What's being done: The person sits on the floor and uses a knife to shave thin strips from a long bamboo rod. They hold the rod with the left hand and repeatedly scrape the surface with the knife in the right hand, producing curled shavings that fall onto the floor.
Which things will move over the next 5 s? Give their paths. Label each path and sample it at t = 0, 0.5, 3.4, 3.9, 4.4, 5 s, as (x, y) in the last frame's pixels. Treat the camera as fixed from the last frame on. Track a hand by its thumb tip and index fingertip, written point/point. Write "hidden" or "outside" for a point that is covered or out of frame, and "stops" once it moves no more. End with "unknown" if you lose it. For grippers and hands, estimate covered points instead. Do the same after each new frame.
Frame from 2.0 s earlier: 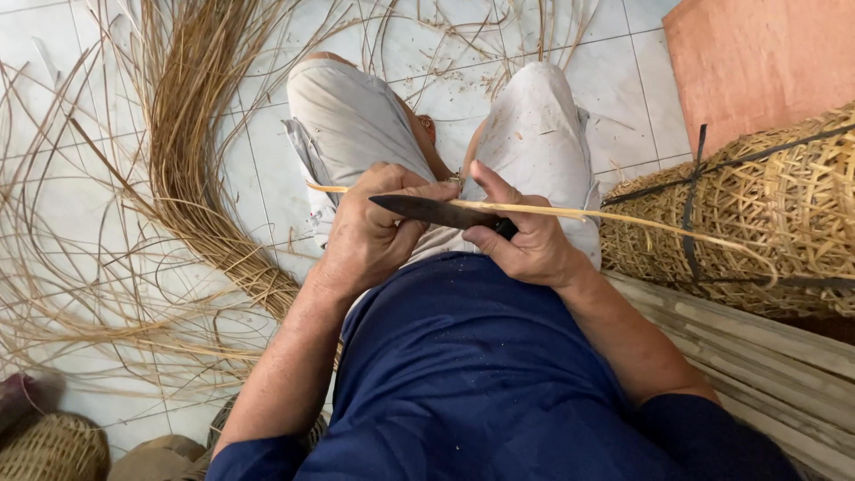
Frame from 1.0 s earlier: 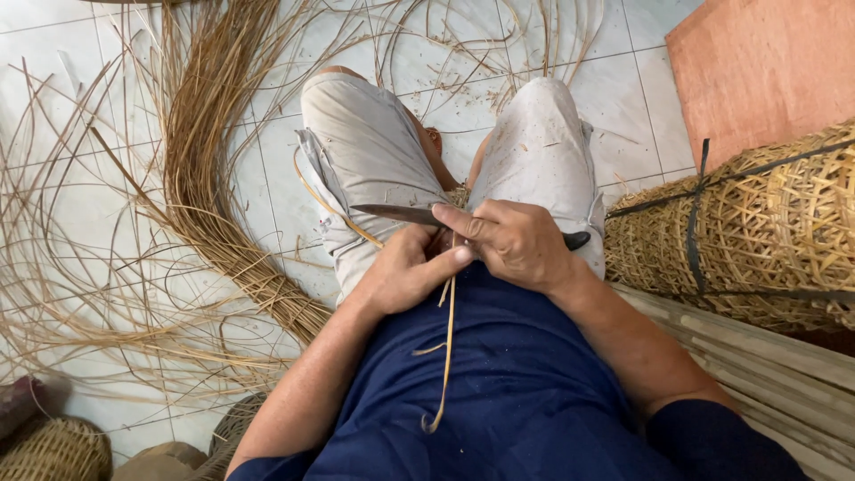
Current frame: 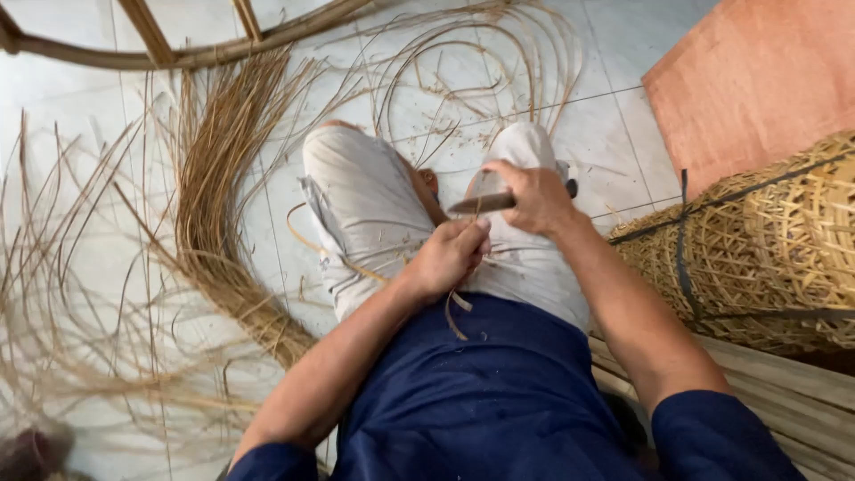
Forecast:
black-handled knife: (508, 199) (559, 186) (504, 147) (530, 165) (524, 147) (513, 181)
long thin bamboo strip: (448, 254) (421, 237) (425, 199) (413, 214) (437, 194) (478, 202)
left hand: (482, 233)/(485, 267) (453, 241)/(453, 223) unknown
right hand: (501, 199)/(480, 174) (541, 188)/(534, 172) (469, 130)/(462, 126) (497, 148)/(487, 140) (488, 149)/(474, 132) (480, 202)/(457, 164)

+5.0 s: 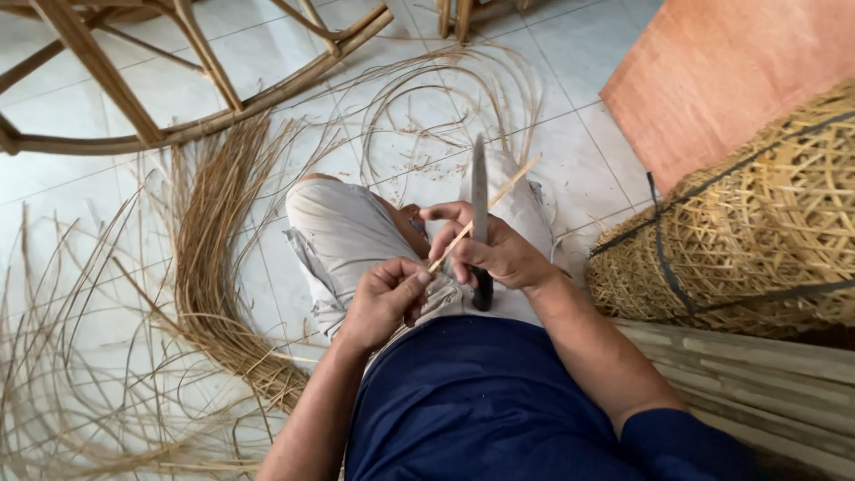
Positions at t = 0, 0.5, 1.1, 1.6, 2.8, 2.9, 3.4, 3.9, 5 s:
black-handled knife: (480, 224) (453, 254) (558, 202) (469, 275) (459, 242) (488, 205) (452, 281) (639, 109) (461, 238)
long thin bamboo strip: (452, 246) (402, 231) (441, 271) (421, 282) (427, 259) (452, 224) (439, 255) (468, 250) (439, 217)
left hand: (425, 277)/(429, 278) (393, 261)/(391, 267) (361, 342)/(359, 349) (392, 332)/(388, 342) (410, 293)/(413, 299) (400, 298)/(404, 306) (413, 298)/(410, 306) (333, 338)/(332, 351) (405, 279)/(410, 291)
right hand: (450, 249)/(426, 214) (449, 264)/(417, 218) (549, 181)/(538, 138) (459, 284)/(431, 245) (469, 259)/(441, 215) (493, 222)/(462, 169) (456, 294)/(422, 258) (640, 98)/(628, 60) (470, 252)/(443, 212)

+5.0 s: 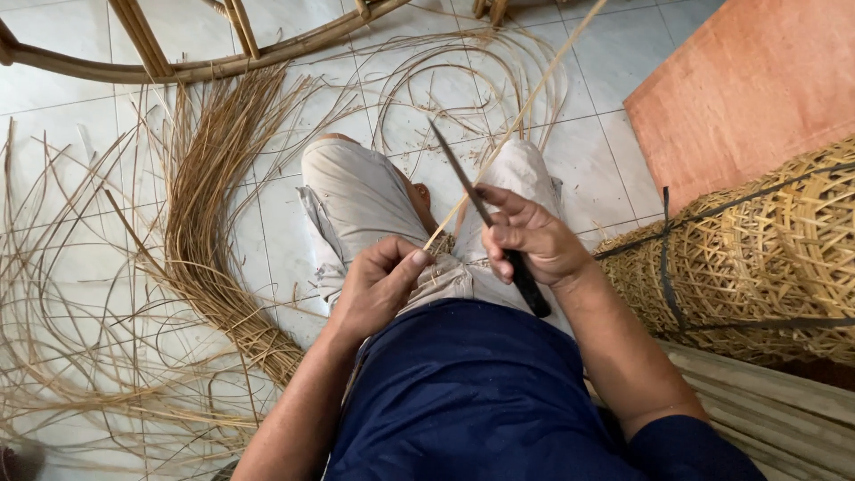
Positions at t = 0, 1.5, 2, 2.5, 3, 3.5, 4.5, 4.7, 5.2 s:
black-handled knife: (488, 220) (475, 270) (471, 272) (603, 138) (526, 227) (495, 251) (441, 282) (515, 220) (471, 265)
long thin bamboo strip: (468, 196) (460, 241) (460, 235) (493, 218) (483, 227) (459, 248) (469, 253) (474, 229) (463, 244)
left hand: (423, 255)/(426, 267) (444, 268)/(438, 271) (427, 272)/(426, 279) (370, 321)/(364, 333) (420, 287)/(422, 289) (422, 288)/(422, 290) (433, 287)/(428, 291) (404, 310)/(401, 311) (422, 297)/(421, 301)
right hand: (494, 237)/(474, 192) (473, 270)/(447, 242) (466, 278)/(435, 235) (607, 149)/(589, 107) (508, 225)/(483, 184) (498, 243)/(473, 197) (454, 300)/(425, 272) (513, 223)/(490, 191) (476, 276)/(452, 244)

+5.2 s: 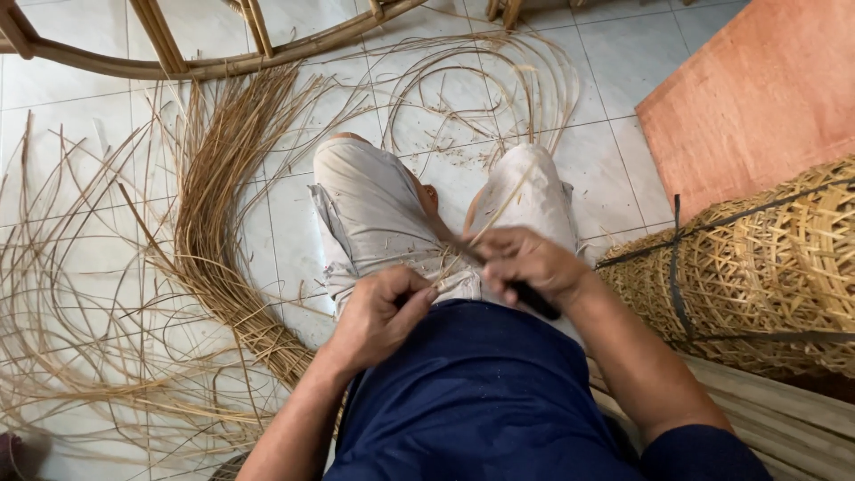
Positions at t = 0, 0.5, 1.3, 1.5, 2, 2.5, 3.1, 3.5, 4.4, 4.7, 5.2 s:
black-handled knife: (481, 262) (461, 278) (564, 205) (608, 160) (569, 203) (458, 271) (441, 280) (427, 285) (417, 280) (416, 271) (413, 272)
long thin bamboo strip: (474, 240) (447, 256) (500, 216) (499, 218) (498, 216) (487, 228) (488, 228) (459, 219) (447, 224) (442, 222) (447, 228)
left hand: (432, 292)/(431, 296) (439, 274)/(440, 275) (403, 317)/(403, 319) (373, 320)/(370, 329) (388, 326)/(390, 325) (453, 268)/(448, 271) (441, 285)/(442, 291) (434, 277)/(439, 288) (430, 287)/(439, 276) (427, 283)/(423, 291) (421, 283)/(416, 292)
right hand: (486, 273)/(462, 241) (470, 297)/(435, 253) (549, 215)/(537, 163) (613, 174)/(576, 134) (557, 203)/(539, 158) (463, 285)/(434, 240) (459, 299)/(432, 265) (444, 307)/(414, 261) (440, 301)/(418, 244) (439, 294)/(417, 245) (432, 292)/(413, 254)

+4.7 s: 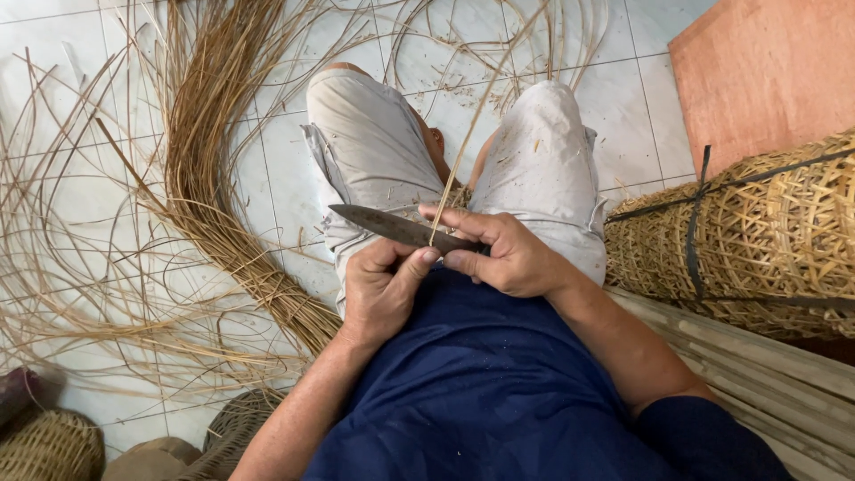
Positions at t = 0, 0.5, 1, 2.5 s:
black-handled knife: (421, 235) (418, 236) (424, 242) (440, 256)
long thin bamboo strip: (452, 180) (457, 187) (459, 203) (461, 238)
left hand: (433, 248)/(428, 257) (426, 248)/(420, 256) (422, 263)/(440, 249) (420, 272)/(410, 297)
right hand: (445, 260)/(422, 206) (439, 258)/(418, 215) (446, 263)/(451, 218) (461, 276)/(442, 239)

